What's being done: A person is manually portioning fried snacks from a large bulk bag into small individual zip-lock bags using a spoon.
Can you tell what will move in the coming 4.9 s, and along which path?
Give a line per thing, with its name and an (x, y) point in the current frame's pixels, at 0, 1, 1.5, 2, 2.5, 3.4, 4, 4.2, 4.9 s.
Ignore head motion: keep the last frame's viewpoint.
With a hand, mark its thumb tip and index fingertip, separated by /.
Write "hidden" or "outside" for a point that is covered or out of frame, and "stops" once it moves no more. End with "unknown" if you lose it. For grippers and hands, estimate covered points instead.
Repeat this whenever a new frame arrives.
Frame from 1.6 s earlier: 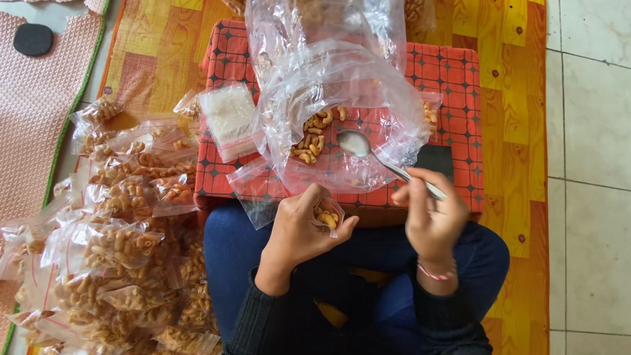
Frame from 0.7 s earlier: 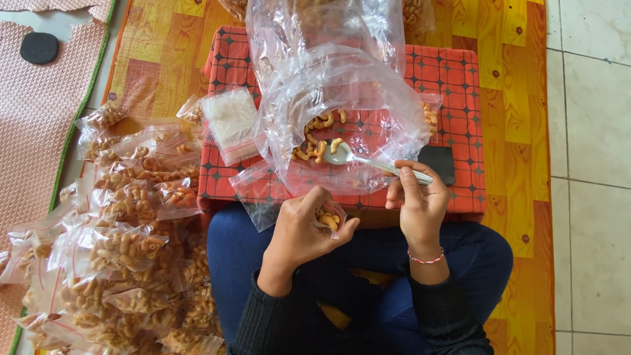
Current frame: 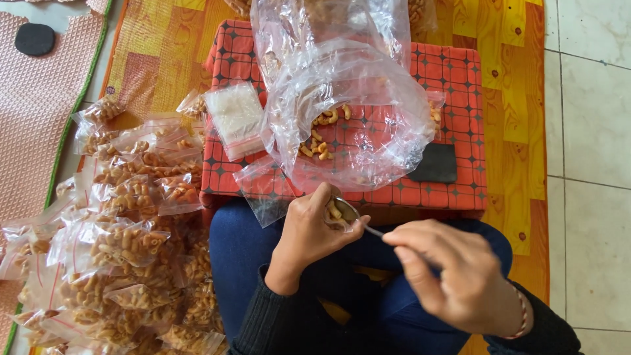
metal spoon: (377, 234) (369, 172) (378, 177) (409, 236) (410, 249) (358, 162) (412, 216) (402, 253) (351, 138)
small clear zip-lock bag: (338, 216) (347, 231) (346, 228) (344, 219) (340, 215) (343, 216) (337, 209) (339, 213) (362, 180)
left hand: (363, 217)/(336, 205) (371, 240)/(344, 224) (369, 236)/(343, 219) (370, 222)/(341, 202) (369, 218)/(341, 198) (369, 223)/(347, 207) (365, 215)/(340, 195) (359, 221)/(339, 196) (370, 204)/(364, 131)
right hand: (399, 250)/(393, 236) (393, 175)/(382, 173) (411, 184)/(403, 176) (448, 260)/(441, 251) (446, 278)/(444, 271) (377, 163)/(366, 161) (463, 239)/(455, 228) (438, 280)/(436, 274) (397, 163)/(383, 153)

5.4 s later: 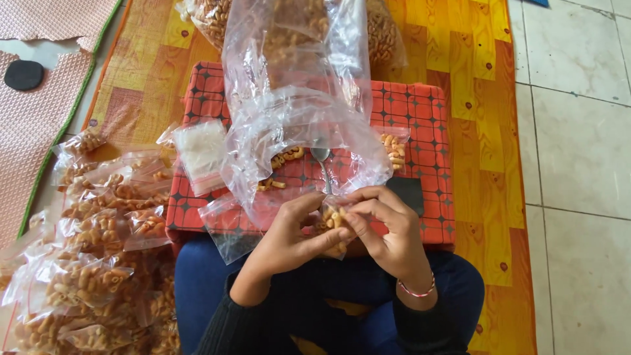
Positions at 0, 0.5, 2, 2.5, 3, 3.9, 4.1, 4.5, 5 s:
small clear zip-lock bag: (230, 228) (230, 228) (215, 236) (226, 273) (272, 272) (324, 273) (319, 282) (275, 277) (260, 263)
left hand: (344, 235)/(338, 212) (329, 210)/(339, 206) (109, 343)/(98, 340) (207, 326)/(210, 305) (290, 259)/(287, 252) (328, 281)/(327, 226) (323, 278)/(322, 231) (295, 268)/(277, 253) (281, 245)/(266, 248)
right hand: (345, 212)/(343, 213) (353, 214)/(355, 206) (261, 252)/(223, 238) (260, 282)/(257, 278) (337, 280)/(330, 270) (340, 276)/(325, 275) (329, 280)/(313, 275) (318, 237)/(324, 213) (316, 199)/(321, 183)

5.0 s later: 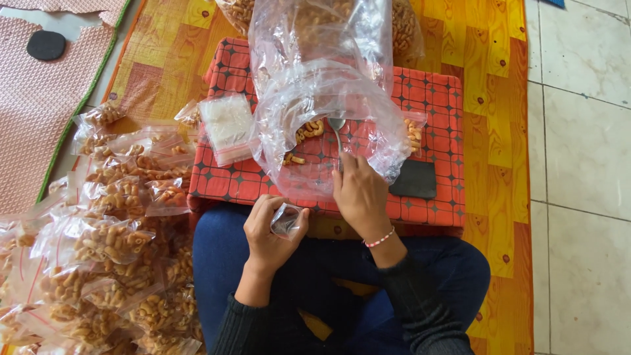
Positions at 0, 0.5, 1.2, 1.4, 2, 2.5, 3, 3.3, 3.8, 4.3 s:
metal spoon: (340, 150) (345, 141) (360, 172) (365, 171) (382, 186) (322, 227) (373, 175) (357, 165) (367, 169) (372, 207)
small clear zip-lock bag: (287, 220) (283, 225) (286, 224) (289, 223) (297, 218) (311, 224) stops
left hand: (306, 207)/(291, 209) (305, 214)/(291, 214) (308, 214)/(295, 213) (310, 213)/(297, 212) (314, 208)/(296, 204) (326, 217)/(315, 209) (317, 212)/(308, 207) (318, 213)/(310, 207) (318, 214)/(310, 208) (324, 221)/(310, 208)
right hand: (335, 171)/(342, 156) (346, 151)/(348, 137) (374, 178)/(377, 170) (386, 175)/(384, 171) (417, 180)/(414, 175) (331, 233)/(329, 217) (397, 182)/(393, 177) (383, 174)/(377, 171) (400, 173)/(397, 169) (401, 193)/(400, 184)

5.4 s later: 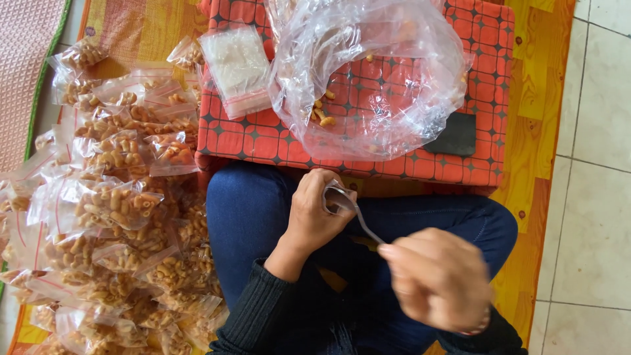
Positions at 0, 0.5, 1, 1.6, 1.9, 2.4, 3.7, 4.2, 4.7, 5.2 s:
metal spoon: (367, 229) (376, 117) (391, 124) (393, 206) (386, 226) (369, 225) (397, 214) (349, 217) (394, 70) (337, 83)
right hand: (393, 255)/(390, 251) (400, 124)/(396, 118) (425, 129)/(422, 124) (416, 201)/(415, 197) (414, 243)/(411, 242) (394, 245)/(387, 238) (428, 225)/(426, 212) (364, 234)/(357, 226) (399, 78)/(395, 67) (338, 99)/(326, 97)

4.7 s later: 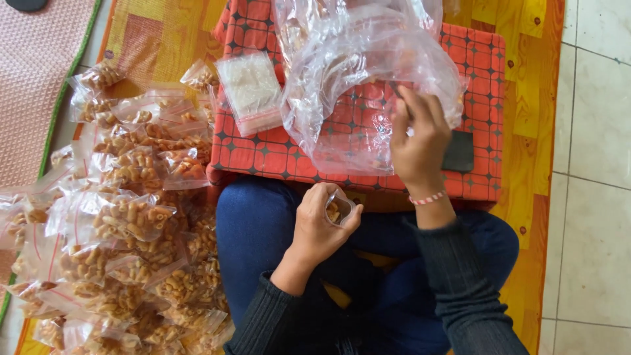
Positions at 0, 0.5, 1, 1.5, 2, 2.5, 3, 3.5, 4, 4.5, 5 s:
metal spoon: (395, 91) (343, 103) (401, 168) (409, 169) (420, 166) (396, 217) (415, 224) (406, 162) (418, 165) (419, 208) (384, 220)
small clear zip-lock bag: (339, 209) (337, 208) (339, 209) (340, 209) (342, 208) (345, 211) (350, 218) (346, 211) stops
left hand: (363, 204)/(343, 194) (362, 205)/(342, 192) (362, 207)/(343, 194) (362, 206)/(343, 193) (363, 209)/(345, 194) (356, 220)/(346, 191) (365, 221)/(353, 196) (359, 210)/(347, 193) (359, 209)/(350, 197) (355, 208)/(346, 192) (355, 214)/(345, 195)
right hand: (400, 98)/(397, 88) (345, 117)/(334, 116) (421, 184)/(411, 177) (441, 175)/(430, 169) (459, 171)/(451, 164) (418, 212)/(418, 197) (446, 227)/(444, 211) (433, 167)/(428, 158) (451, 171)/(446, 159) (455, 204)/(452, 192) (397, 210)/(383, 204)

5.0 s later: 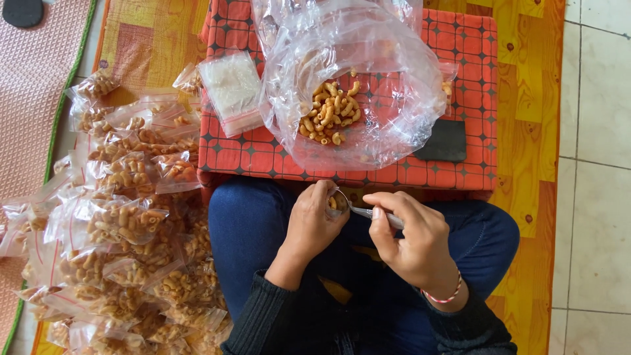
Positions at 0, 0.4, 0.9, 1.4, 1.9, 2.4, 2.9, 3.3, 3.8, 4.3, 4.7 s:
metal spoon: (365, 212) (429, 148) (386, 141) (406, 149) (375, 220) (407, 163) (379, 138) (382, 150) (369, 214) (377, 136) (374, 138)
small clear zip-lock bag: (336, 203) (333, 201) (332, 203) (330, 205) (331, 204) (313, 214) (299, 203) (305, 201) (310, 201) stops
left hand: (347, 207)/(335, 189) (346, 206)/(334, 184) (348, 199)/(336, 189) (346, 201)/(334, 190) (342, 205)/(327, 185) (327, 219)/(318, 192) (329, 205)/(313, 189) (333, 201)/(319, 188) (330, 199)/(317, 178) (335, 198)/(319, 182) (336, 200)/(321, 184)
right hand: (378, 201)/(364, 196) (463, 149)/(460, 140) (413, 139)/(405, 132) (437, 151)/(434, 142) (394, 224)/(391, 212) (437, 169)/(439, 161) (410, 139)/(399, 136) (417, 144)/(410, 140) (396, 229)/(397, 220) (408, 137)/(398, 134) (407, 137)/(398, 134)

